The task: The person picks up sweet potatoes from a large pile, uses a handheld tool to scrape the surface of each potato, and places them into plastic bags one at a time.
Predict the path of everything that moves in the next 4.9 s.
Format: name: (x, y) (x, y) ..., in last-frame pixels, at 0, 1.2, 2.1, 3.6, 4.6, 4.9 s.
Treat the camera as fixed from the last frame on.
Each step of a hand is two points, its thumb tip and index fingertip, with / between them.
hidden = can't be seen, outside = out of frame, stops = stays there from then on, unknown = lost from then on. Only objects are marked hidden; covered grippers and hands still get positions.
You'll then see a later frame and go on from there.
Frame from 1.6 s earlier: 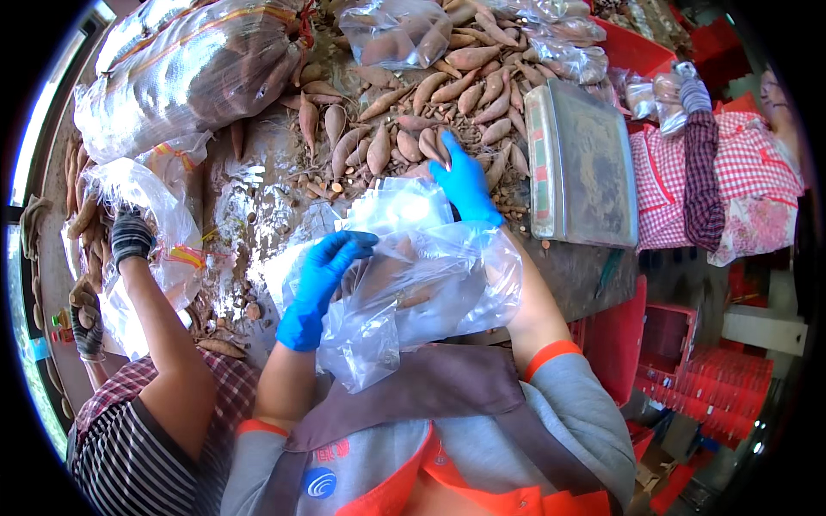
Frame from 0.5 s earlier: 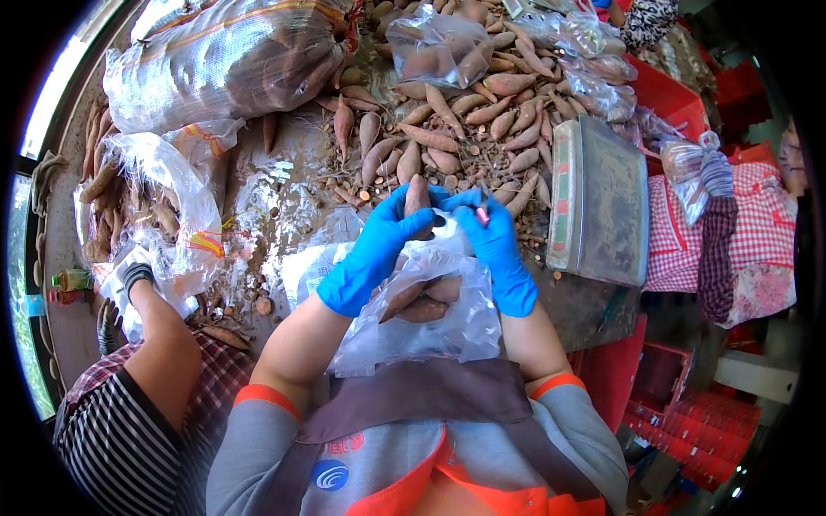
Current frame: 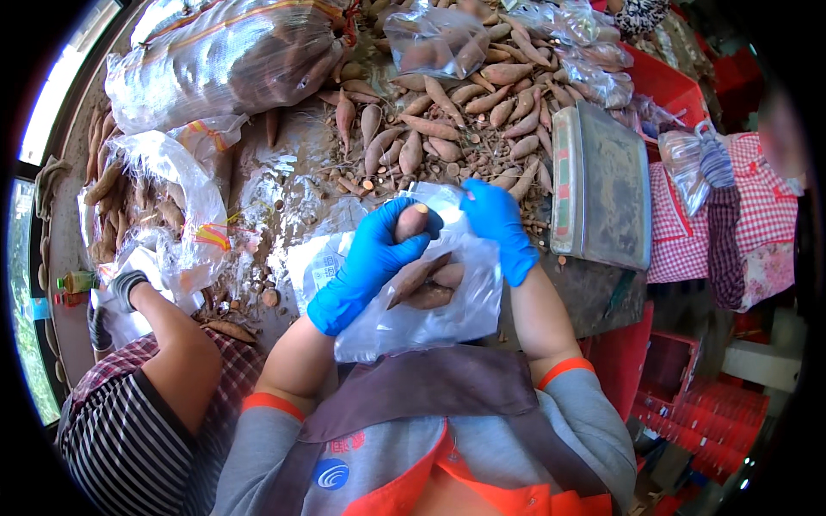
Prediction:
small knife with pink handle: (469, 196) (534, 251) (468, 226) (418, 251) (384, 252) (387, 250)
short plump sweet potato: (412, 223) (445, 326) hidden hidden hidden hidden
clear plastic bag of sweet potatoes: (429, 286) (431, 300) (515, 145) (634, 191) stops
left hand: (428, 237)/(431, 217) (353, 302)/(352, 311) (348, 287)/(340, 254) (326, 283)/(316, 260) (315, 279)/(304, 261) (318, 281)/(307, 263)
right hand: (464, 197)/(462, 191) (513, 261)/(508, 266) (446, 235)/(435, 225) (418, 265)/(427, 255) (387, 265)/(395, 262) (391, 260)/(395, 259)

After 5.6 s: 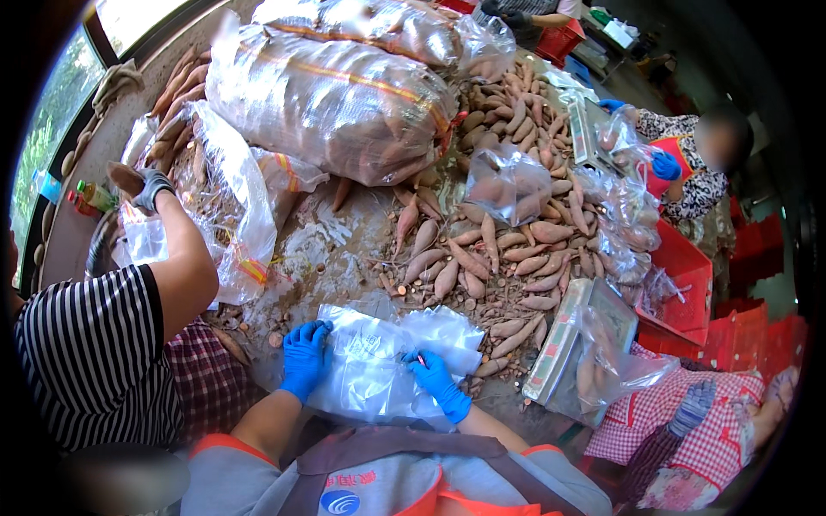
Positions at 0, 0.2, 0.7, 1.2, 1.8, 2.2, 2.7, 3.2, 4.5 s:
small knife with pink handle: (414, 357) (419, 359) (458, 366) (463, 364) (466, 283) (366, 93) (342, 84) (339, 106) hidden
left hand: (326, 347)/(328, 327) (329, 347)/(331, 327) (327, 343)/(328, 321) (326, 342)/(326, 320) (335, 346)/(334, 324) (339, 347)/(339, 326) (336, 349)/(336, 329) (338, 351)/(337, 329) (368, 142)/(363, 118)
right hand: (409, 364)/(406, 360) (412, 366)/(409, 362) (455, 369)/(457, 361) (446, 367)/(455, 355) (461, 288)/(455, 286) (376, 99)/(381, 102) (349, 81)/(359, 92) (348, 107)/(351, 119) (385, 119)/(384, 122)

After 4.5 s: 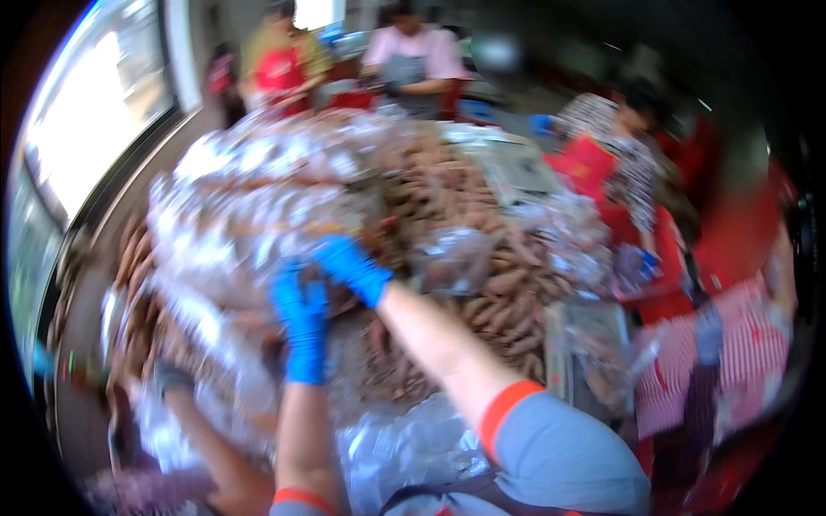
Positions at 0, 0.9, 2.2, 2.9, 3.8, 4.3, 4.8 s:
small knife with pink handle: hidden (301, 239) (281, 240) (312, 260) (352, 281) (321, 277) (347, 304)
large woven sack with orange stripe: (265, 239) (265, 239) (256, 243) (256, 243) (258, 249) (256, 242) (323, 240)
left hand: (308, 284)/(296, 265) (250, 256)/(249, 239) (268, 249)/(265, 248) (277, 267)/(273, 268) (301, 297)/(297, 292) (305, 298)/(303, 295) (294, 311)/(291, 312)
right hand: (315, 254)/(315, 257) (305, 250)/(303, 260) (293, 240)/(299, 240) (320, 261)/(326, 259) (361, 285)/(365, 280) (332, 280)/(335, 275) (361, 317)/(365, 312)

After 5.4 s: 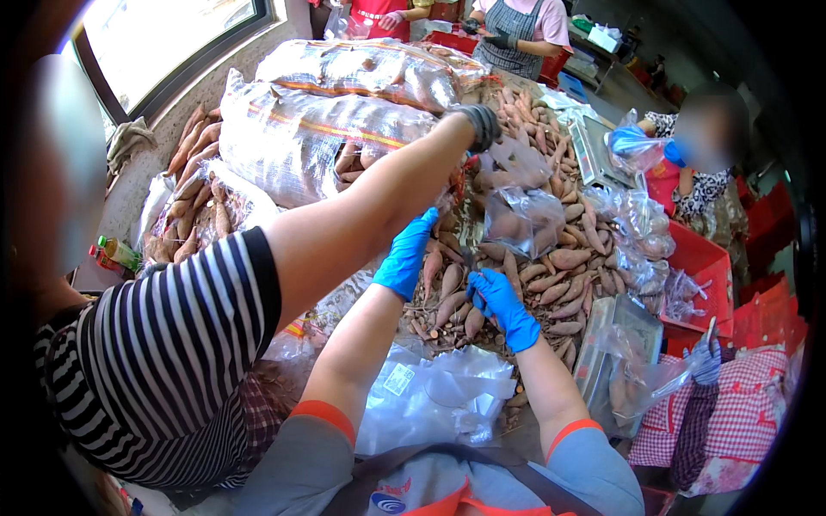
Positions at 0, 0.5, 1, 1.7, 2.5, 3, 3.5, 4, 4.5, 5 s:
small knife with pink handle: (472, 268) (459, 215) (436, 212) (492, 213) (468, 180) (453, 161) (485, 181) (487, 204) (500, 205) (457, 193)
large woven sack with orange stripe: (329, 144) (343, 154) (340, 155) (352, 153) (339, 145) (335, 143) (337, 160) (345, 152) stops
left hand: (432, 208)/(425, 195) (430, 216)/(429, 210) (431, 224)/(430, 219) (449, 217)/(458, 205) (425, 151)/(423, 152) (433, 117)/(430, 119) (420, 84)/(424, 84) (451, 218)/(451, 186) (456, 203)/(448, 195) (453, 205)/(445, 195)
right hand: (473, 274)/(473, 291) (465, 223)/(467, 225) (455, 210)/(457, 210) (490, 220)/(494, 226) (442, 173)/(445, 175) (457, 162)/(459, 164) (488, 184)/(491, 185) (485, 209)/(483, 214) (495, 210)/(493, 213) (476, 200)/(474, 201)

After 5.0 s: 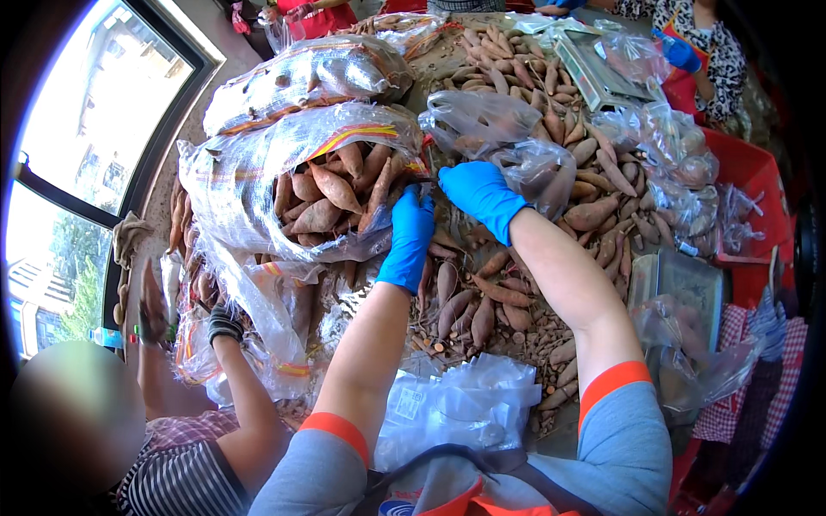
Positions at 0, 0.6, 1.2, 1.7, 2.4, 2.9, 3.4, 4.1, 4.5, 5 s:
small knife with pink handle: (427, 179) (449, 216) (460, 276) (469, 336) (503, 385) (508, 422) (536, 435) (448, 456) (530, 404) (541, 448)
large woven sack with orange stripe: (299, 178) (308, 187) (303, 190) (294, 193) stops
long slender sweet potato: hidden hidden hidden hidden hidden (441, 403) (459, 444) (434, 458) (459, 474) (457, 431)
left hand: (429, 194)/(420, 184) (451, 242)/(454, 241) (440, 318)/(439, 318) (415, 334)/(411, 317) (407, 216)/(406, 203) (448, 410)/(435, 388) (445, 458)/(440, 436) (442, 472)/(434, 451) (463, 479)/(458, 458) (412, 414)/(440, 400)
right hand: (451, 181)/(452, 182) (462, 220)/(466, 217) (492, 254)/(501, 253) (463, 316)/(459, 333) (502, 377)/(492, 392) (485, 428)/(477, 424) (505, 440)/(497, 433) (461, 466)/(458, 455) (522, 407)/(523, 405) (532, 440)/(513, 433)

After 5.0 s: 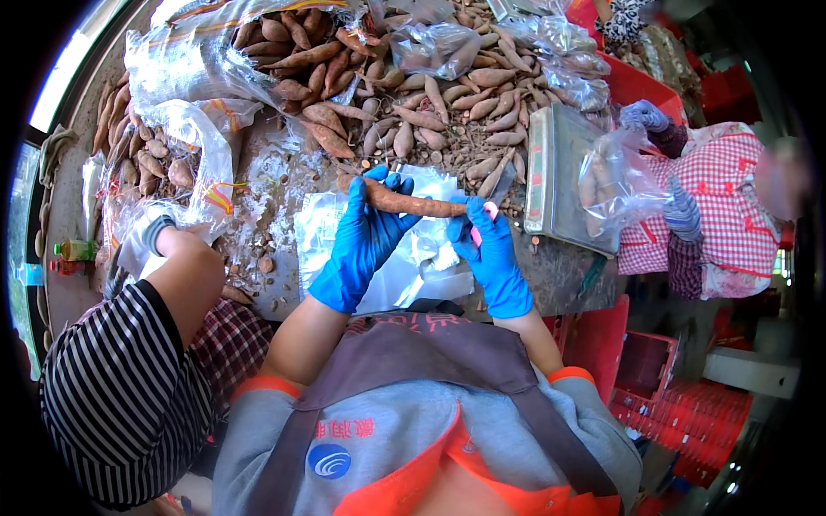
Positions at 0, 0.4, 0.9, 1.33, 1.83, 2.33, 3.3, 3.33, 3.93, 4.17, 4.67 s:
small knife with pink handle: (485, 214) (446, 205) (474, 229) (372, 250) (423, 236) (518, 183) (481, 210) (474, 214) (460, 217) (462, 224) (496, 216)
long slender sweet potato: (401, 201) (397, 206) (306, 255) (298, 286) (338, 275) (333, 262) hidden hidden hidden (369, 227) hidden
thin clear plastic bag: hidden hidden (375, 251) (378, 247) (382, 228) (529, 146) (402, 197) (400, 196) (390, 238) (417, 252) (430, 252)
left hand: (357, 181)/(381, 170) (374, 195)/(401, 192) (308, 244)/(311, 245) (299, 278)/(305, 276) (346, 279)/(347, 261) (345, 266)/(348, 246) (350, 196)/(358, 198) (345, 201)/(352, 203) (337, 217)/(339, 214) (421, 239)/(417, 240) (417, 265)/(396, 189)
right hand: (475, 202)/(453, 206) (447, 215)/(444, 202) (456, 237)/(449, 244) (377, 256)/(375, 245) (416, 218)/(409, 222) (522, 155)/(517, 158) (474, 200)/(445, 194) (470, 201)/(441, 196) (436, 210)/(437, 218) (436, 226)/(437, 227) (471, 218)/(484, 220)

